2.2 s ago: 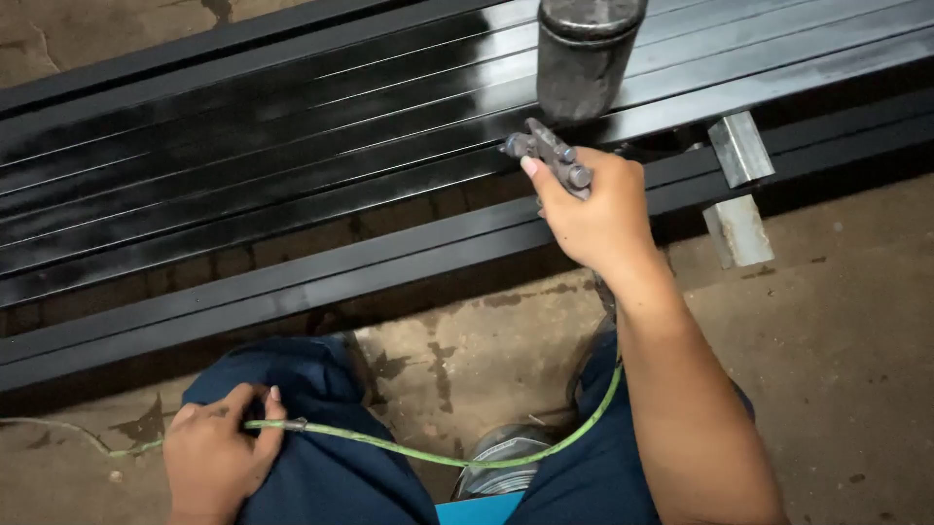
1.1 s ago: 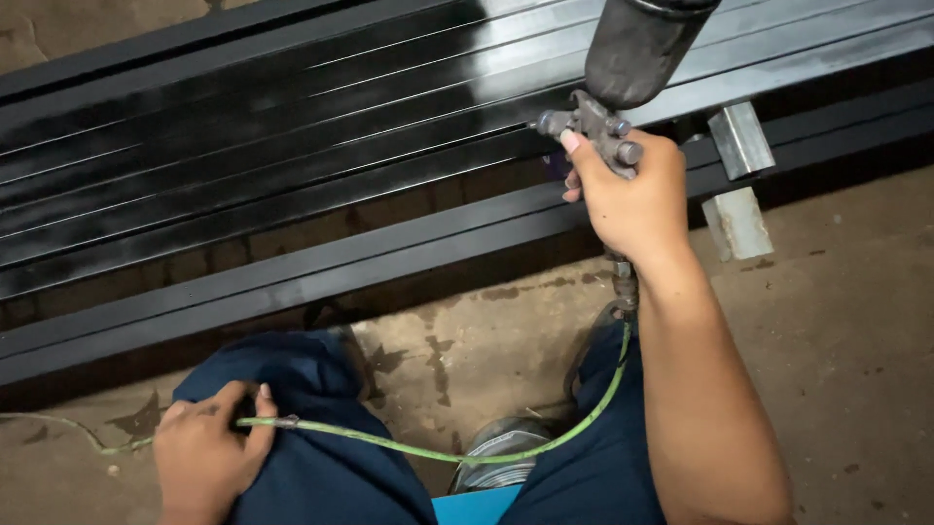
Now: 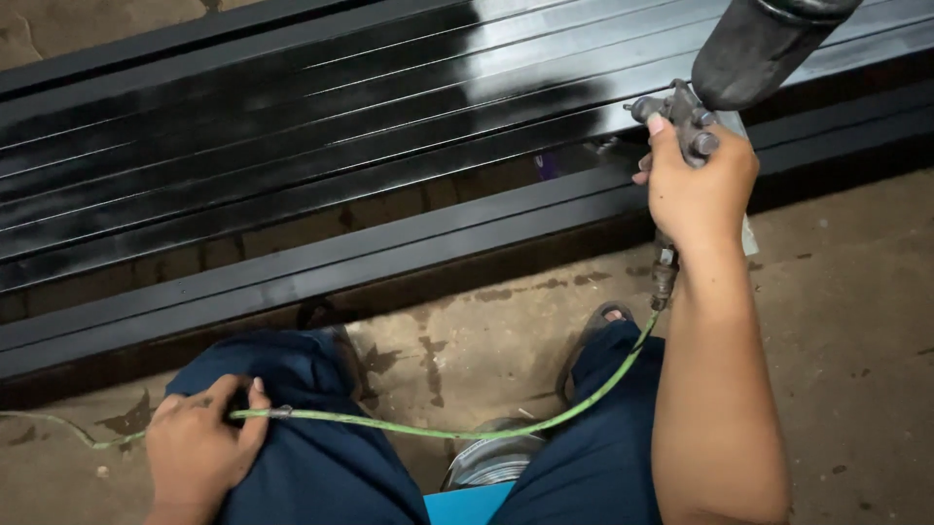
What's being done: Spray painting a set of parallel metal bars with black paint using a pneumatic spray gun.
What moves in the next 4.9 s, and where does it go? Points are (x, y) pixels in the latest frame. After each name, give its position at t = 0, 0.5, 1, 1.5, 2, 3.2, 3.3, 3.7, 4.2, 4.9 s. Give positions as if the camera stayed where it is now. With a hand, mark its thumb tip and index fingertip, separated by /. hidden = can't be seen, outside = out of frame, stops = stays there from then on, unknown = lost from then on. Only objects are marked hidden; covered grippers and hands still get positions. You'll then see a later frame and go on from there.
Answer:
metal spray gun with paint cup: (690, 115) (658, 125) (606, 133) (562, 145) (592, 143) (666, 97) (654, 100) (592, 114) (540, 126) (562, 120)
green air hose: (452, 435) (449, 447) (443, 452) (437, 458) (437, 462) (450, 432) (448, 435) (443, 440) (428, 446) (426, 447)
right hand: (659, 119)/(650, 147) (622, 130)/(623, 176) (575, 144)/(583, 184) (530, 164)/(534, 186) (560, 157)/(557, 173) (634, 104)/(626, 141) (623, 108)/(616, 148) (561, 126)/(565, 159) (512, 141)/(528, 185) (532, 131)/(537, 160)

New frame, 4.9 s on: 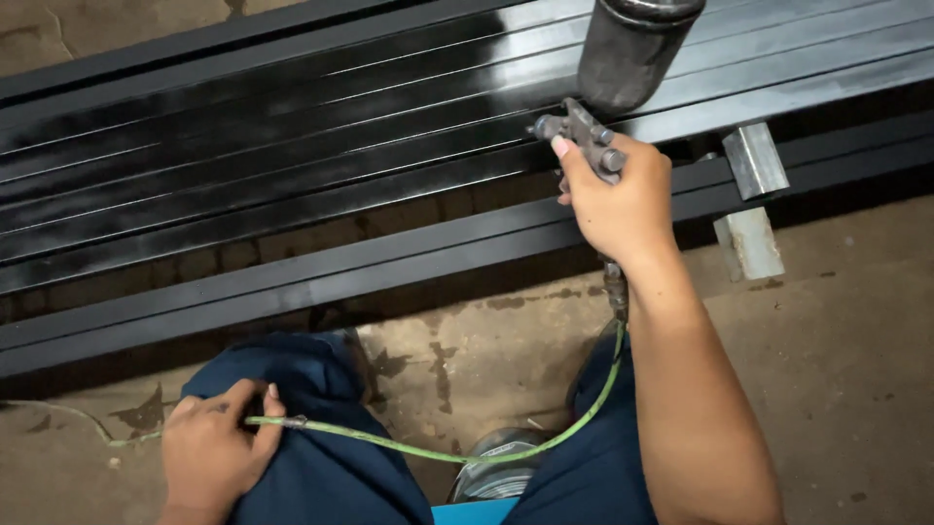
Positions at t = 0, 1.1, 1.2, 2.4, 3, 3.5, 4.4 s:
metal spray gun with paint cup: (591, 131) (705, 115) (706, 113) (571, 137) (586, 127) (626, 116) (691, 100)
green air hose: (438, 456) (457, 437) (456, 433) (437, 458) (436, 456) (440, 451) (451, 426)
right hand: (560, 142)/(563, 171) (672, 121)/(661, 147) (676, 118)/(668, 138) (542, 145)/(550, 180) (553, 137)/(552, 162) (594, 127)/(585, 152) (660, 106)/(646, 122)

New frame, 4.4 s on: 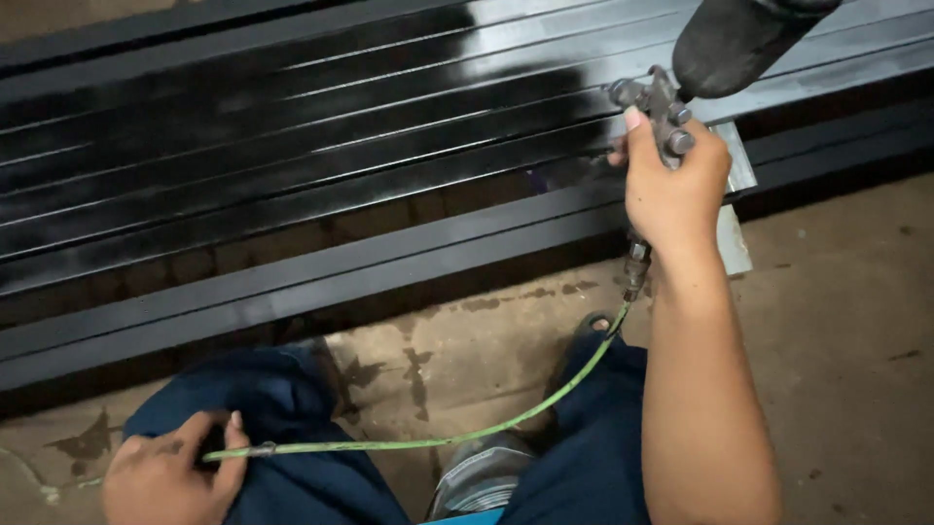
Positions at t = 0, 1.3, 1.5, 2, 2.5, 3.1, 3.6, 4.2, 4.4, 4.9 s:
metal spray gun with paint cup: (668, 105) (575, 119) (564, 121) (583, 104) (623, 100) (669, 69) (626, 69) (554, 88) (534, 93) (516, 102)
green air hose: (430, 443) (422, 470) (424, 475) (422, 469) (427, 460) (442, 439) (441, 451) (427, 462) (426, 463) (419, 479)
right hand: (638, 111)/(623, 127) (546, 130)/(546, 160) (533, 136)/(528, 159) (549, 114)/(547, 143) (593, 106)/(590, 138) (640, 70)/(639, 103) (595, 81)/(595, 115) (525, 102)/(532, 129) (504, 108)/(516, 137) (487, 117)/(490, 142)

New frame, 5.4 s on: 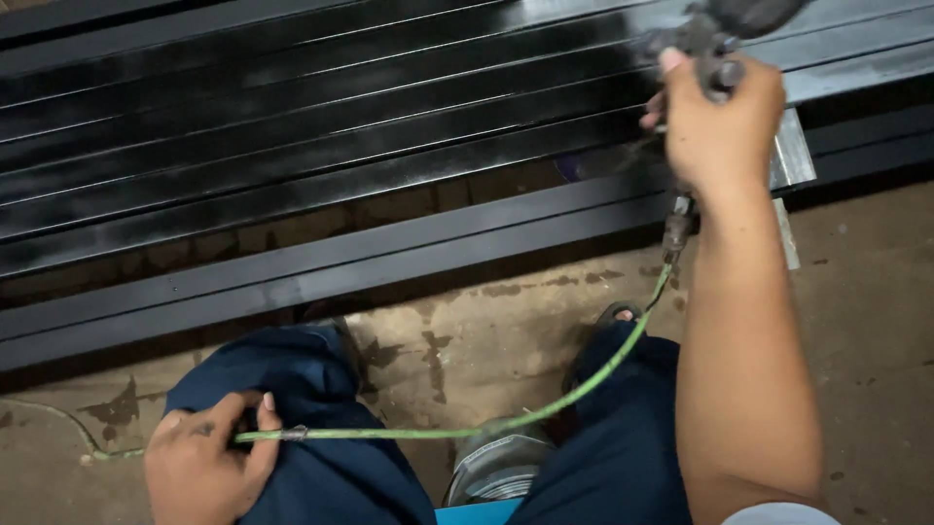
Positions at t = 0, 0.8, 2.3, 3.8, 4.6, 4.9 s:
metal spray gun with paint cup: (706, 47) (696, 46) (608, 27) (620, 28) (611, 25) (658, 13)
green air hose: (467, 433) (469, 436) (455, 439) (456, 446) (446, 443) (455, 434)
right hand: (672, 51)/(659, 67) (661, 50)/(660, 92) (570, 39)/(576, 63) (583, 45)/(583, 63) (577, 38)/(579, 62) (619, 26)/(623, 54)

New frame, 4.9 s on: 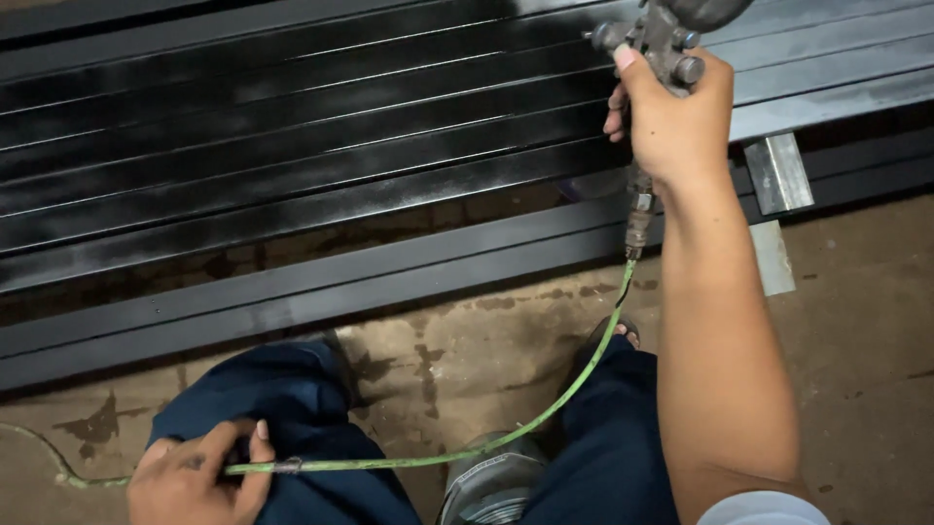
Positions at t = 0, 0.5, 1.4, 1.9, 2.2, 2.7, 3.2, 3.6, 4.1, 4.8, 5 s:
metal spray gun with paint cup: (664, 38) (710, 33) (599, 35) (659, 21) (680, 22) (696, 17) (627, 29) (607, 28) (655, 24) (697, 23) (687, 24)
green air hose: (452, 456) (456, 441) (439, 470) (444, 455) (447, 451) (455, 443) (447, 461) (440, 463) (444, 450) (452, 440) (452, 442)
left hand: (258, 426)/(255, 445) (260, 427)/(252, 448) (254, 429)/(253, 446) (255, 427)/(251, 447) (260, 429)/(258, 445) (253, 428)/(254, 444) (250, 428)/(249, 450) (250, 427)/(251, 454) (252, 436)/(267, 426) (251, 426)/(251, 454) (249, 428)/(250, 453)
right hand: (624, 49)/(628, 77) (672, 35)/(670, 52) (560, 49)/(566, 77) (621, 34)/(620, 66) (640, 34)/(642, 65) (660, 23)/(664, 48) (591, 45)/(594, 73) (571, 41)/(568, 62) (619, 27)/(624, 54) (665, 17)/(668, 44) (653, 22)/(667, 43)

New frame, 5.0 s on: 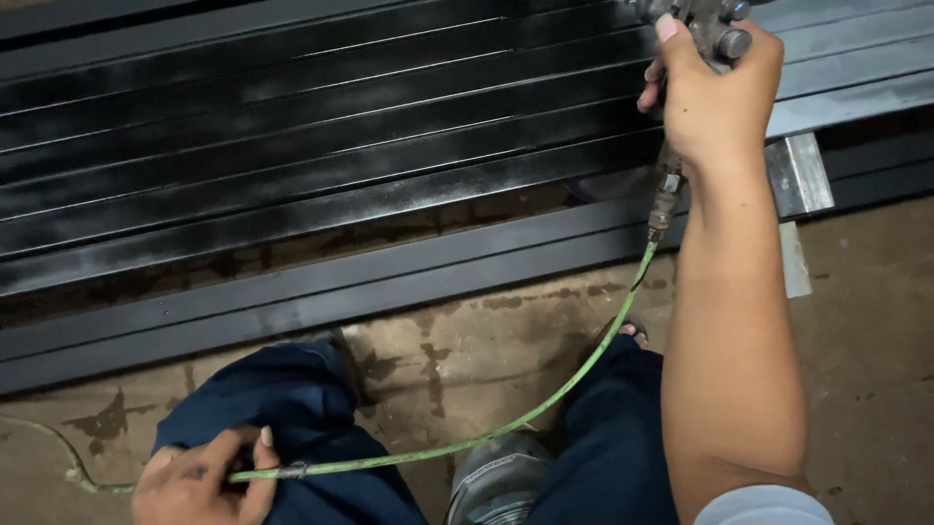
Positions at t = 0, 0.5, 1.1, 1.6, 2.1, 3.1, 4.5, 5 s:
metal spray gun with paint cup: (706, 22) (673, 27) (629, 32) (665, 49) (716, 125) (619, 215) (699, 251) (672, 239)
green air hose: (460, 446) (457, 455) (457, 464) (464, 468) (473, 497) outside outside outside
left hand: (257, 432)/(258, 457) (255, 435)/(255, 456) (257, 436)/(257, 451) (261, 429)/(259, 442) (270, 429)/(258, 445) (265, 441)/(255, 438) outside (794, 329)/(768, 326)
right hand: (671, 20)/(685, 42) (635, 25)/(642, 59) (591, 34)/(595, 58) (628, 63)/(631, 90) (676, 139)/(669, 162) (580, 245)/(588, 275) (640, 271)/(637, 282) (628, 262)/(624, 273)

